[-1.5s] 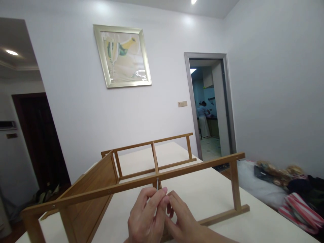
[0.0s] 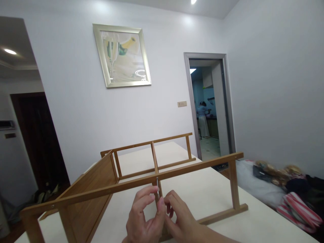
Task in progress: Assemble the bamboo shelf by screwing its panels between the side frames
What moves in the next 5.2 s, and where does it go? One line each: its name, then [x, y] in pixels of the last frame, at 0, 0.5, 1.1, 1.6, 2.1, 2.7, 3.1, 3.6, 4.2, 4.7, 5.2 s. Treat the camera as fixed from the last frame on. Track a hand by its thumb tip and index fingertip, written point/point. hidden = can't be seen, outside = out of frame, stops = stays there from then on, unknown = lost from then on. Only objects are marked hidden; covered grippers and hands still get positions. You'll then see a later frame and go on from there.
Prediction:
silver hex key: [158, 188] [159, 184] [158, 189] [158, 189] [157, 185] [157, 186] [158, 188] [158, 188] [157, 187] [157, 181] [152, 181]
left hand: [158, 198]/[155, 196] [153, 199]/[159, 190] [152, 194]/[159, 188] [153, 191]/[153, 196] [159, 188]/[155, 197] [163, 188]/[154, 193] [165, 188]/[155, 194] [165, 189]/[155, 192] [164, 190]/[158, 196] [163, 183]/[158, 190] [157, 184]/[152, 192]
right hand: [164, 213]/[163, 209] [164, 214]/[164, 210] [164, 210]/[161, 211] [165, 209]/[164, 213] [164, 210]/[164, 214] [164, 209]/[163, 213] [164, 210]/[162, 211] [168, 205]/[164, 200] [160, 224]/[162, 221] [161, 212]/[163, 216] [158, 211]/[159, 214]

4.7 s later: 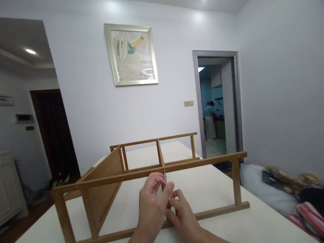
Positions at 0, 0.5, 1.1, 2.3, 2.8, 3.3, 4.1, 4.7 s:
silver hex key: [165, 178] [159, 177] [161, 179] [144, 180] [143, 182] [140, 188] [144, 180] [145, 180]
left hand: [171, 180]/[166, 187] [164, 180]/[160, 187] [166, 184]/[159, 189] [147, 183]/[146, 197] [145, 186]/[144, 195] [142, 189]/[147, 190] [140, 192]/[142, 182] [139, 188]/[145, 183]
right hand: [166, 208]/[168, 212] [164, 207]/[165, 210] [165, 209]/[166, 213] [157, 203]/[155, 202] [155, 212]/[154, 212] [155, 211]/[154, 211] [155, 211]/[154, 212] [156, 210]/[152, 204]

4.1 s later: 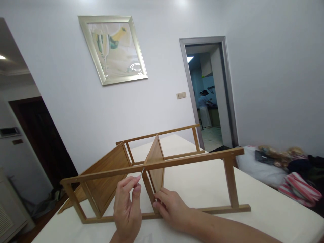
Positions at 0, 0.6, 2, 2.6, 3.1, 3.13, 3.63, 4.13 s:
left hand: [138, 188]/[139, 178] [136, 185]/[142, 179] [137, 180]/[142, 186] [143, 178]/[142, 189] [142, 176]/[141, 190] [142, 176]/[141, 191] [140, 178]/[141, 195] [138, 180]/[133, 199]
right hand: [157, 203]/[155, 204] [158, 202]/[153, 197] [158, 201]/[155, 200] stops

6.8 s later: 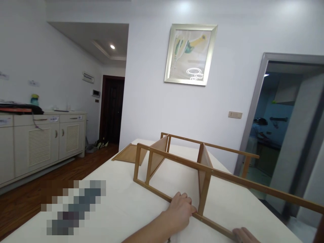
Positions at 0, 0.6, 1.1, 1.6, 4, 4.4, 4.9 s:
bamboo shelf frame: [202, 170] [201, 169] [202, 169] [199, 167] [190, 157] [186, 154] [185, 154]
left hand: [189, 210]/[195, 216] [183, 197]/[188, 200] [188, 204]/[188, 192] [188, 206]/[190, 198] [189, 208]/[189, 208] [173, 200]/[174, 201] [156, 192]/[157, 192]

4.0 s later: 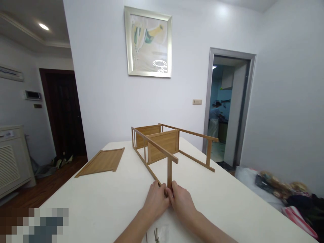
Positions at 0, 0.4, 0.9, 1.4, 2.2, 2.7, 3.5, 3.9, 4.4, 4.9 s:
bamboo shelf frame: [163, 146] [160, 145] [159, 145] [160, 146] [168, 150] [167, 146] [163, 148] [165, 148] [172, 152] [170, 154]
left hand: [168, 192]/[168, 192] [153, 191]/[154, 191] [136, 190]/[137, 190] [130, 191]/[132, 187] [123, 181]/[123, 180] [155, 188]/[156, 183] [162, 194]/[165, 192] [163, 198]/[165, 198] [149, 199]/[153, 196] [122, 198]/[124, 192]
right hand: [170, 188]/[170, 192] [178, 181]/[181, 191] [200, 169]/[202, 169] [193, 174]/[191, 179] [182, 196]/[183, 200] [170, 186]/[173, 189] [169, 198]/[164, 193] [183, 183]/[175, 175] [176, 185]/[172, 188] [177, 188]/[173, 190]

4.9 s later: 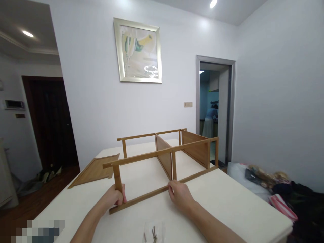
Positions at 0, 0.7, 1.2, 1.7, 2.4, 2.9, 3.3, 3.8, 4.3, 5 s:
bamboo shelf frame: [164, 155] [166, 164] [168, 168] [169, 168] [169, 167] [169, 168] [170, 168] [167, 169] [163, 168] [163, 168]
silver hex key: hidden hidden hidden hidden [194, 207] [192, 206] [193, 195] [192, 181] [172, 180] [169, 178]
left hand: [119, 202]/[121, 196] [109, 221]/[111, 216] [146, 224]/[141, 231] [173, 210]/[174, 214] [171, 210]/[173, 215] [171, 210]/[173, 215] [172, 209]/[174, 214] [169, 210]/[171, 213] [167, 215]/[167, 212] [169, 205]/[169, 209]
right hand: [172, 187]/[168, 189] [194, 203]/[186, 201] [196, 209]/[186, 200] [193, 210]/[186, 206] [193, 204]/[189, 198] [192, 205]/[187, 198] [198, 198]/[193, 187] [197, 184]/[192, 181] [178, 183]/[173, 177] [176, 187]/[170, 178]

